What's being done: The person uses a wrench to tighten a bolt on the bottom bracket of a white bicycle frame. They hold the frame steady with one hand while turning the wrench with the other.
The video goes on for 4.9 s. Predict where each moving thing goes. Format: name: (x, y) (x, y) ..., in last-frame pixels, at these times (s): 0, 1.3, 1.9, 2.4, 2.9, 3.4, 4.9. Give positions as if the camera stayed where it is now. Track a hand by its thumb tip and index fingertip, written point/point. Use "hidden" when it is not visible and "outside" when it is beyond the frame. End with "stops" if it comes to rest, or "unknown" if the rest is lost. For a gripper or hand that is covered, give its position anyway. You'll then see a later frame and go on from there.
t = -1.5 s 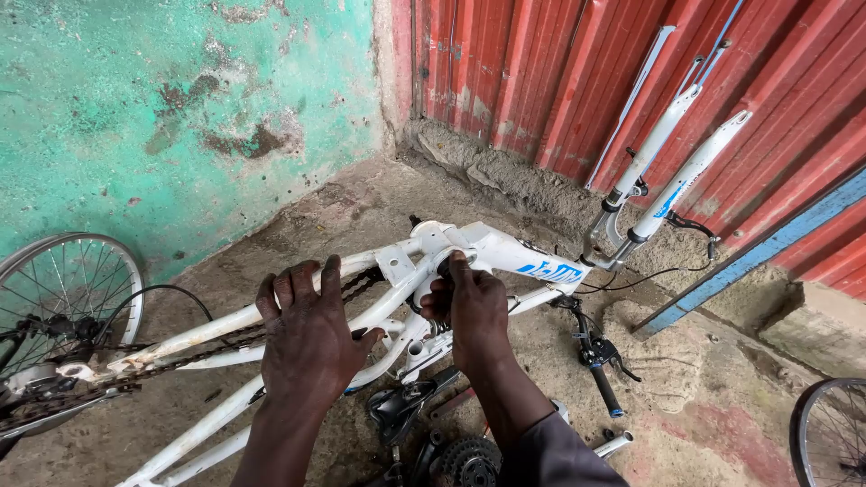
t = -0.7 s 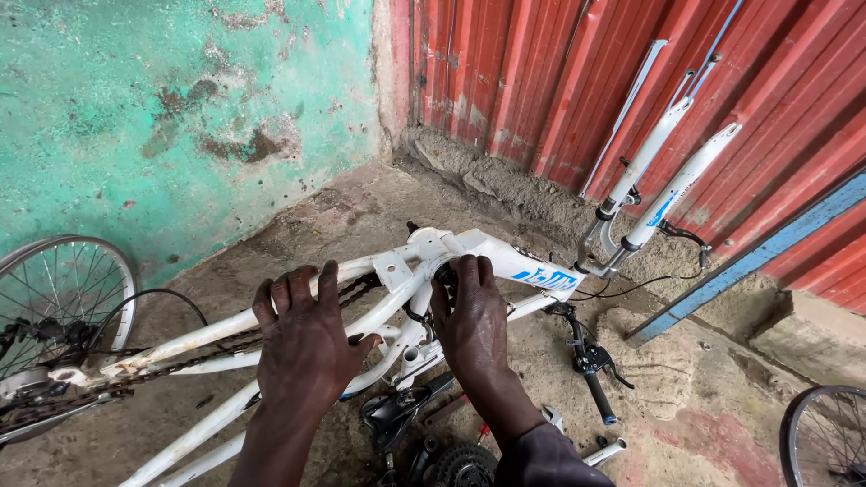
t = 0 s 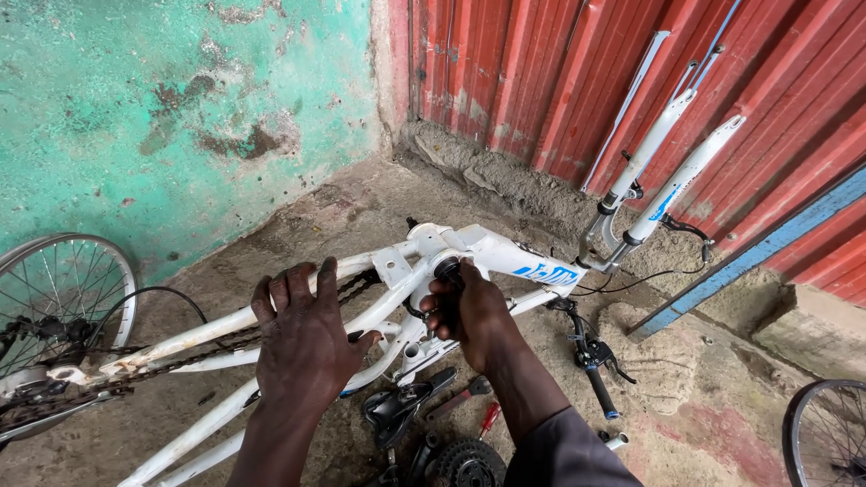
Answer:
right hand: (476, 260)/(434, 288) (432, 269)/(453, 293) (443, 260)/(430, 297) (468, 271)/(442, 323) (445, 270)/(462, 277) (434, 265)/(452, 271) (448, 257)/(461, 267)

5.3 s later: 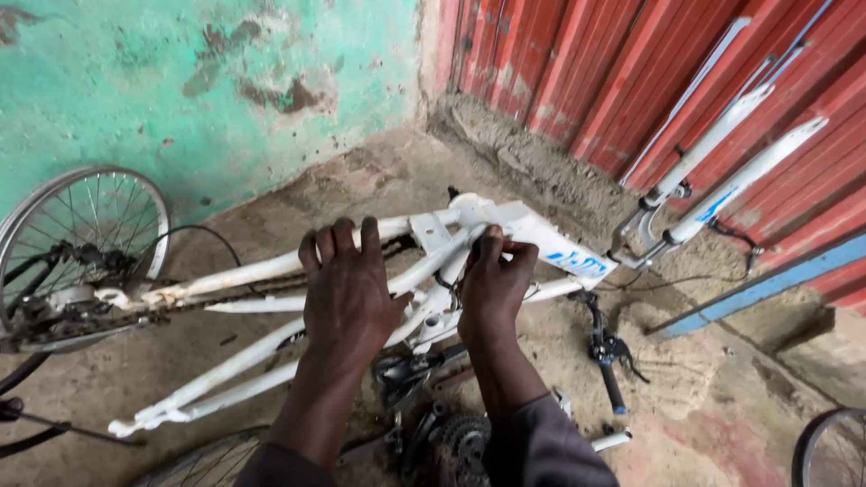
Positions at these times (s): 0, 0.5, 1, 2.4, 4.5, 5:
left hand: (405, 292)/(369, 223) (422, 296)/(388, 219) (436, 275)/(393, 266) (447, 272)/(393, 256) (443, 266)/(405, 249) (437, 277)/(407, 258)
right hand: (503, 223)/(505, 239) (542, 229)/(487, 260) (538, 354)/(537, 368) (521, 450)/(529, 450) unknown

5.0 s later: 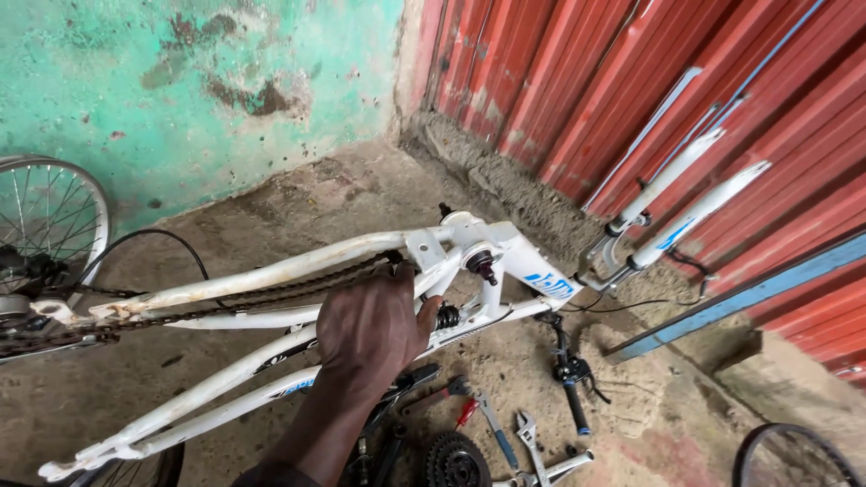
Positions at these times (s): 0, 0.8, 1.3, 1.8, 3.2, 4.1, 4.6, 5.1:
large steel wrench: hidden (579, 336) (510, 317) (497, 314) (523, 377) (504, 333) (490, 330) (490, 326)
left hand: (426, 310)/(395, 289) (434, 302)/(396, 279) (434, 301)/(390, 276) (432, 302)/(391, 279) (421, 305)/(385, 293) (384, 326)/(343, 314) (384, 326)/(348, 308) (386, 326)/(352, 310)

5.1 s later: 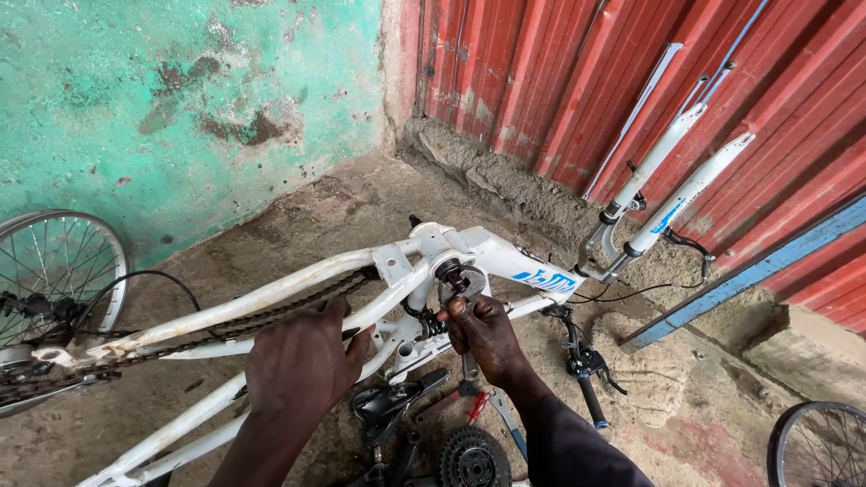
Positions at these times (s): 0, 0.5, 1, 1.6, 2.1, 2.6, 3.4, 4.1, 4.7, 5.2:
large steel wrench: (467, 325) (467, 324) (467, 327) (416, 341) (437, 358) (494, 307) (484, 270) (495, 272) (491, 268) (458, 321)
left hand: (361, 334)/(328, 322) (366, 334)/(331, 322) (366, 336)/(331, 324) (385, 329)/(330, 322) (362, 314)/(337, 314) (371, 314)/(340, 299) (429, 320)/(386, 245) (402, 246)/(388, 248) (388, 320)/(346, 240) (392, 316)/(345, 250)
right hand: (454, 302)/(445, 320) (467, 309)/(461, 317) (460, 307)/(457, 326) (449, 303)/(419, 327) (448, 325)/(432, 354) (465, 303)/(479, 319) (465, 287)/(477, 259) (467, 286)/(478, 256) (466, 284)/(470, 271) (466, 300)/(454, 323)

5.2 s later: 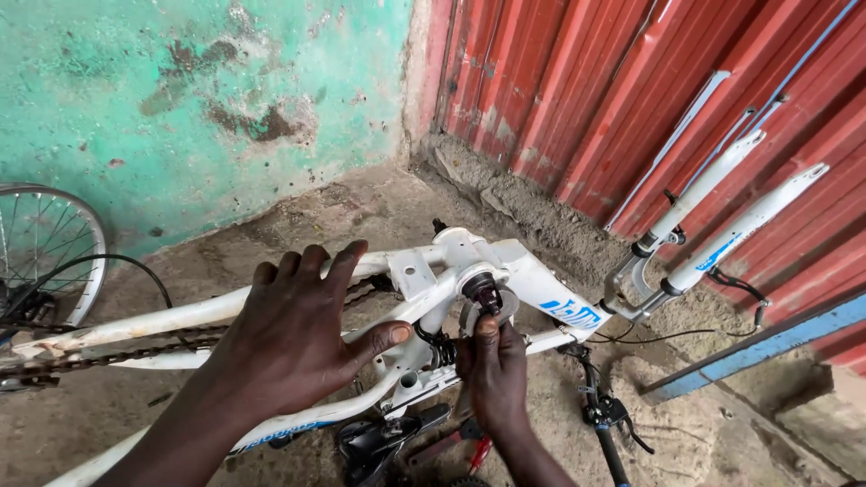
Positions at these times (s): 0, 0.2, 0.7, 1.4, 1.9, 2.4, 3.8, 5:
large steel wrench: (478, 344) (423, 370) (491, 348) (494, 325) (445, 356) (499, 328) (475, 338) (474, 343)
left hand: (403, 329)/(352, 243) (401, 328)/(353, 242) (399, 324)/(351, 243) (400, 326)/(351, 245) (396, 316)/(355, 245) stops
right hand: (490, 319)/(472, 345) (489, 325)/(439, 350) (495, 326)/(477, 341) (491, 312)/(471, 318) (493, 327)/(452, 350) (494, 314)/(481, 330) (481, 318)/(470, 338) (485, 319)/(466, 334)

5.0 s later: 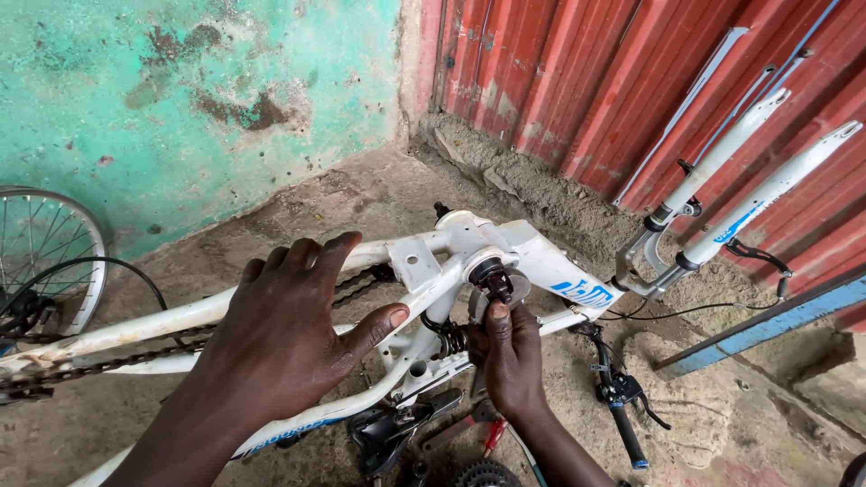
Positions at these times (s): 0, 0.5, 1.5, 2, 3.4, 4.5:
large steel wrench: (487, 331) (443, 352) (516, 313) (504, 316) (416, 349) (535, 282)
right hand: (497, 306)/(478, 322) (481, 324)/(445, 343) (512, 305)/(505, 317) (504, 312)/(498, 316) (496, 317)/(422, 349) (518, 295)/(519, 309)

